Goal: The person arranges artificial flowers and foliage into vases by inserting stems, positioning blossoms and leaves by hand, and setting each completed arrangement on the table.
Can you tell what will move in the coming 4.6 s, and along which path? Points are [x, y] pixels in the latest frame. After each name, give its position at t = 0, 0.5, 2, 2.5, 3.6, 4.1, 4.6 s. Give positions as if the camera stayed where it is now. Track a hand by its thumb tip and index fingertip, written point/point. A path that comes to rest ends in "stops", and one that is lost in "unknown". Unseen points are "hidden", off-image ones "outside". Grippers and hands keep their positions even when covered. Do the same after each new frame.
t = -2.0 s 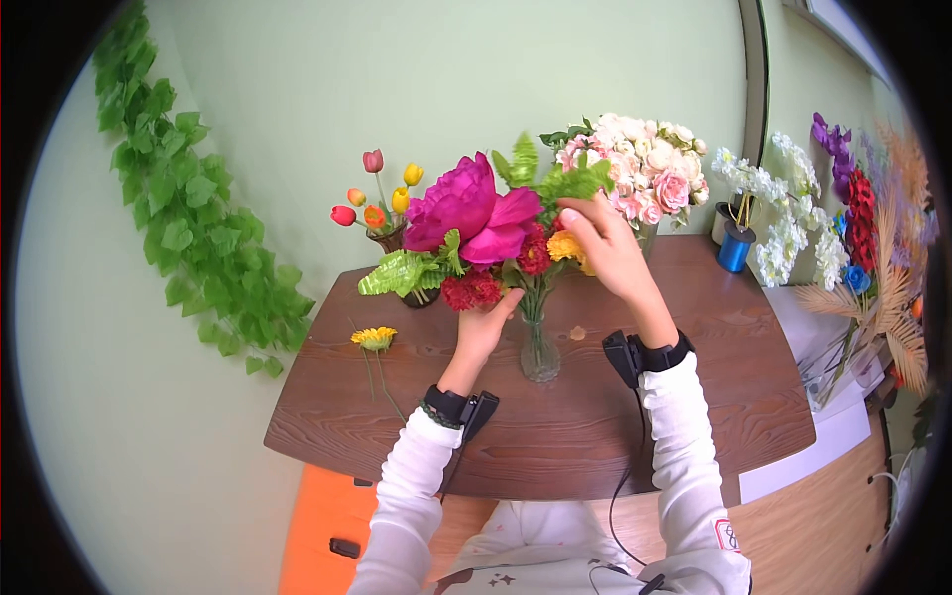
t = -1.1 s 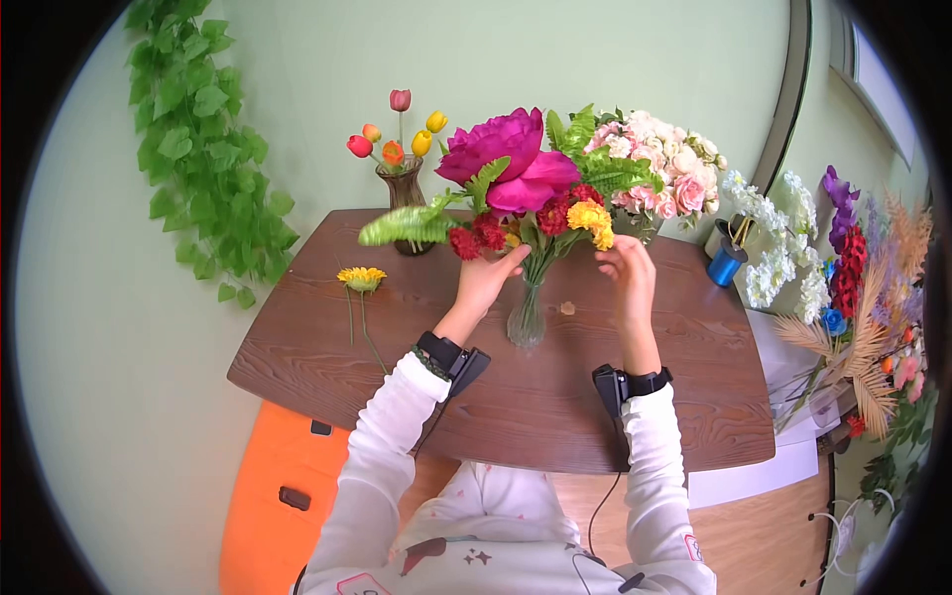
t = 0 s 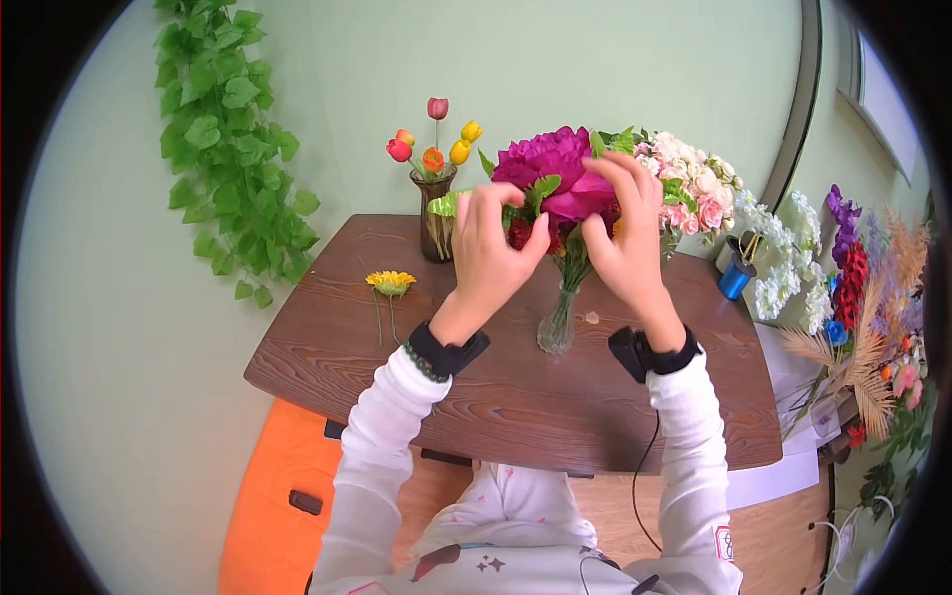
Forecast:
left hand: [538, 224]/[525, 207] [482, 212]/[466, 191] [547, 227]/[545, 209] [533, 225]/[543, 231] [542, 227]/[552, 210] [539, 229]/[551, 198] [527, 208]/[541, 189]
right hand: [597, 214]/[593, 170] [604, 215]/[608, 204] [581, 246]/[619, 220] [570, 234]/[613, 212] [586, 236]/[593, 218] [575, 237]/[588, 208] [573, 233]/[593, 193]

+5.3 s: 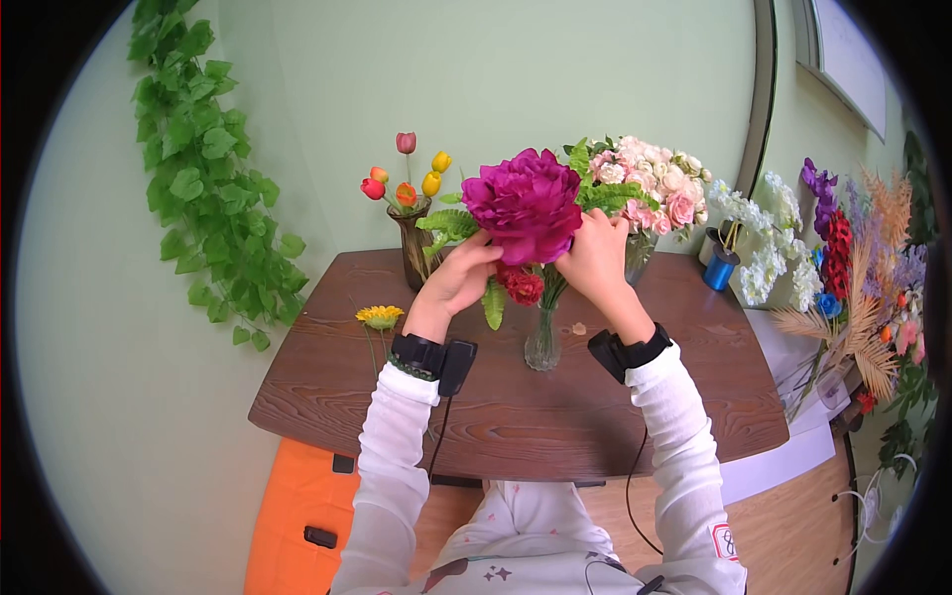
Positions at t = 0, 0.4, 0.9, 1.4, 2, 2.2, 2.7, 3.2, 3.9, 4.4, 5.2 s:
yellow artificial sunflower: [379, 317] [379, 317] [379, 317] [379, 317] [379, 317] [377, 313] [398, 310] [628, 386] [724, 293] [703, 257] [713, 278]
left hand: [500, 249]/[513, 219] [495, 260]/[510, 228] [495, 256]/[472, 215] [396, 264]/[398, 261] [390, 357]/[379, 354] [392, 351]/[385, 354] [460, 330]/[452, 329] [538, 340]/[521, 332] [553, 304]/[542, 283] [551, 307]/[541, 282] [549, 307]/[532, 300]
right hand: [550, 240]/[561, 231] [536, 252]/[552, 229] [546, 252]/[563, 197] [588, 247]/[599, 206] [576, 313]/[575, 291] [563, 328]/[561, 310] [500, 384]/[498, 357] [579, 349]/[573, 344] [620, 253]/[606, 269] [595, 247]/[587, 269] [586, 271]/[580, 278]

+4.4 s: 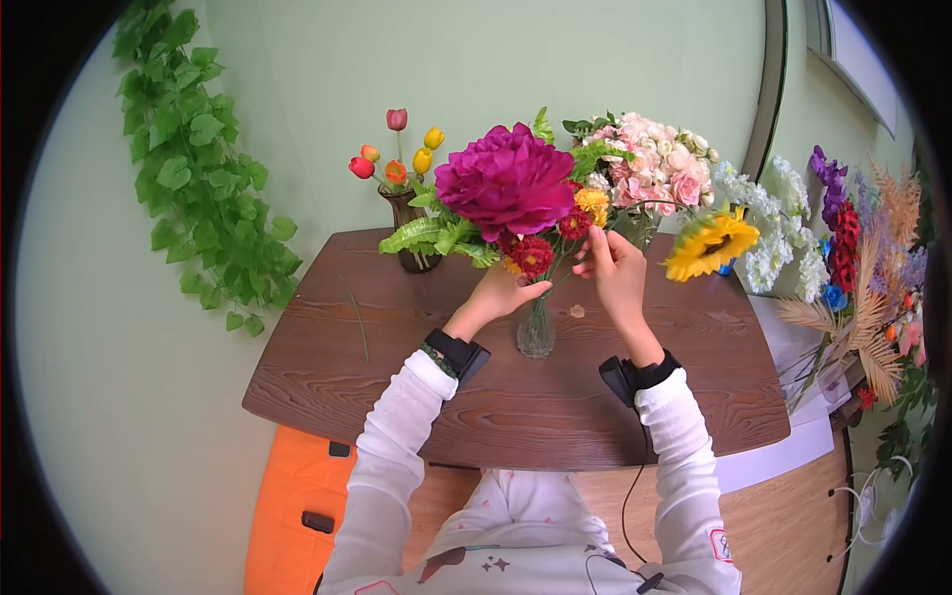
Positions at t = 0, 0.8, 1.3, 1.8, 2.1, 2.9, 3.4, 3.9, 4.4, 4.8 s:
yellow artificial sunflower: [711, 244] [722, 267] [677, 271] [680, 258] [683, 257] [656, 296] [591, 308] [597, 301] [584, 290] [565, 300]
magenta peony bouquet with ferns and small flowers: [506, 195] [499, 198] [497, 199] [496, 198] [494, 198] [493, 195] [490, 196] stops
left hand: [547, 290]/[536, 263] [544, 290]/[527, 282] [540, 290]/[523, 290] [539, 285]/[530, 286] [538, 288]/[528, 291] [543, 280]/[528, 294] [539, 303]/[524, 302] [536, 305]/[528, 295] [529, 308]/[530, 290] [531, 307]/[532, 283]
right hand: [593, 227]/[585, 251] [584, 253]/[577, 260] [577, 257]/[577, 270] [561, 264]/[561, 277] [555, 274]/[555, 286] [547, 285]/[552, 290] [535, 292]/[545, 299] [537, 278]/[544, 277] [528, 290]/[532, 271] [529, 295]/[536, 263]

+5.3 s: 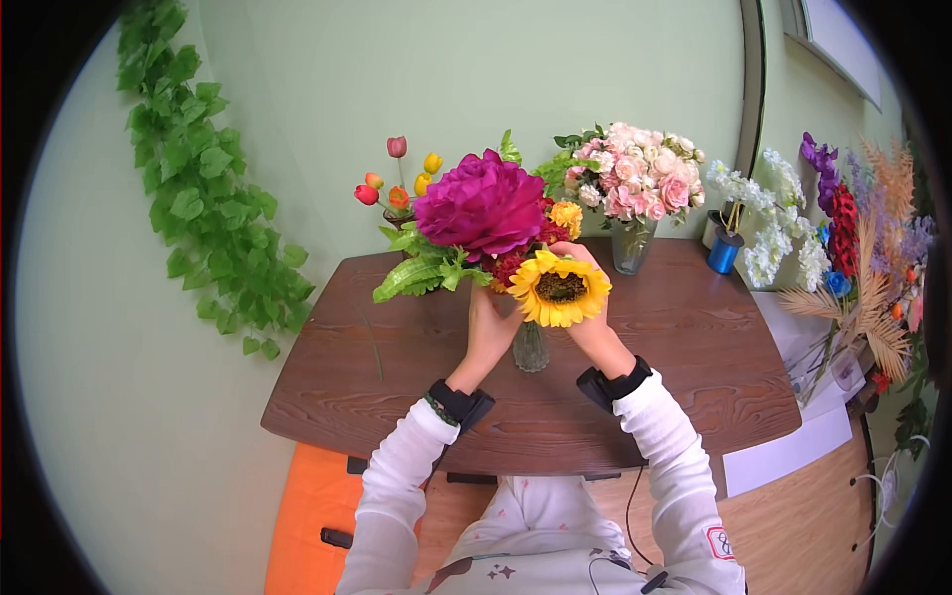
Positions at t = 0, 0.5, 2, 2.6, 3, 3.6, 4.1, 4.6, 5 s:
yellow artificial sunflower: [559, 287] [549, 257] [525, 231] [560, 211] [574, 268] [555, 250] [568, 306] [571, 314] [562, 311]
magenta peony bouquet with ferns and small flowers: [480, 216] [477, 216] [457, 220] [469, 222] [480, 218] [479, 214] [483, 214] [484, 213] [491, 210]
left hand: [527, 303]/[498, 272] [530, 285]/[517, 266] [541, 282]/[521, 254] [536, 279]/[520, 267] [536, 284]/[523, 255] [535, 278]/[526, 255] [523, 315]/[513, 306] [542, 292]/[535, 282] [550, 286]/[540, 276]
right hand: [545, 273]/[555, 255] [556, 255]/[557, 226] [554, 244]/[552, 232] [564, 234]/[563, 219] [566, 261]/[564, 237] [573, 257]/[570, 231] [565, 273]/[556, 252] [564, 275]/[559, 262] [569, 276]/[560, 260]

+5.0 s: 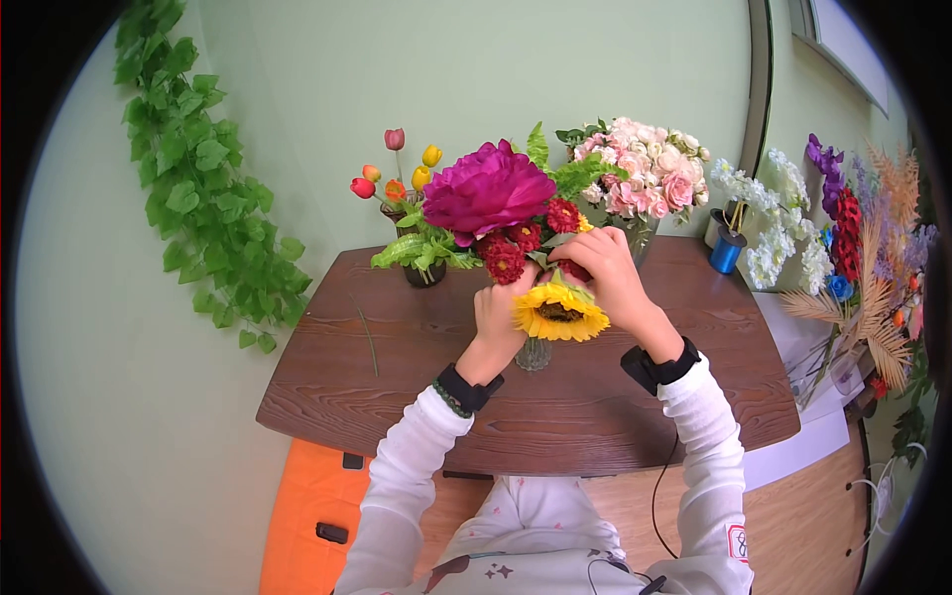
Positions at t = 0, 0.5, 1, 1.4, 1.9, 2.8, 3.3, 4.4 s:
yellow artificial sunflower: [561, 311] [512, 314] [507, 305] [506, 309] [584, 295] [515, 274] [521, 264] [587, 262]
left hand: [549, 284]/[539, 274] [535, 292]/[538, 269] [531, 296]/[531, 275] [534, 285]/[524, 263] [537, 280]/[525, 269] [542, 303]/[540, 285] [520, 304]/[505, 309] [542, 312]/[529, 293]
right hand: [568, 274]/[560, 258] [566, 271]/[561, 258] [561, 266]/[554, 237] [553, 280]/[536, 256] [568, 273]/[562, 258] [563, 267]/[553, 232] [555, 276]/[549, 240] [562, 277]/[578, 228]

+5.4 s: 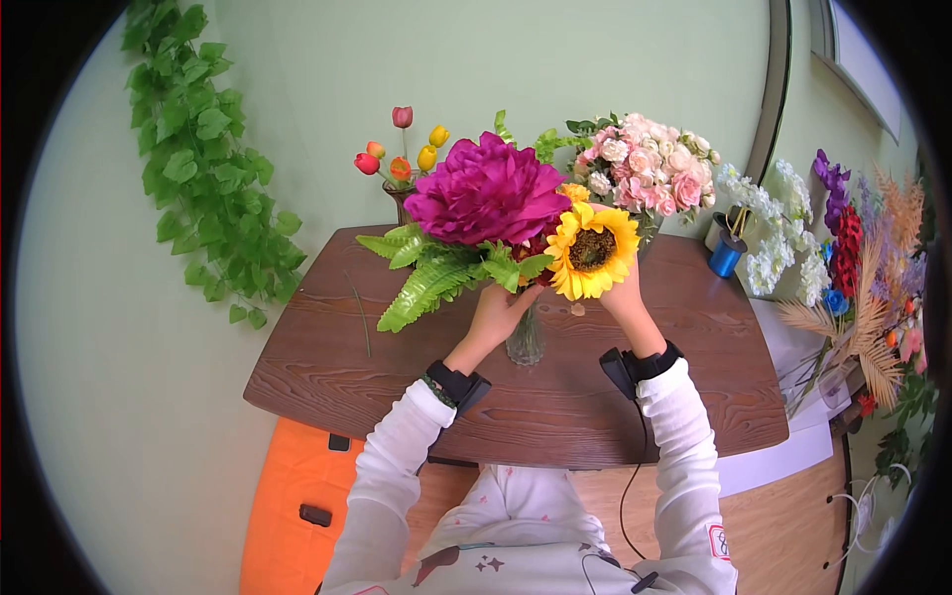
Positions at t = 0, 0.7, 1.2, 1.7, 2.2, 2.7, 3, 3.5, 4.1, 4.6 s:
yellow artificial sunflower: [592, 250] [594, 239] [591, 220] [589, 222] [594, 257] [598, 247] [599, 237] [601, 256] stops
left hand: [537, 289]/[533, 279] [532, 293]/[530, 280] [531, 294]/[529, 279] [537, 291]/[530, 281] [535, 288]/[519, 268] [521, 294]/[508, 274] [517, 295]/[511, 279] [518, 289]/[511, 273] [522, 282]/[513, 282] [523, 279]/[512, 288]
right hand: [568, 253]/[583, 219] [565, 250]/[578, 218] [565, 251]/[573, 223] [565, 252]/[571, 227] [565, 253]/[578, 213] [566, 257]/[582, 219] [565, 257]/[580, 221] [550, 276]/[556, 246] [543, 273]/[552, 245] [540, 275]/[550, 249]

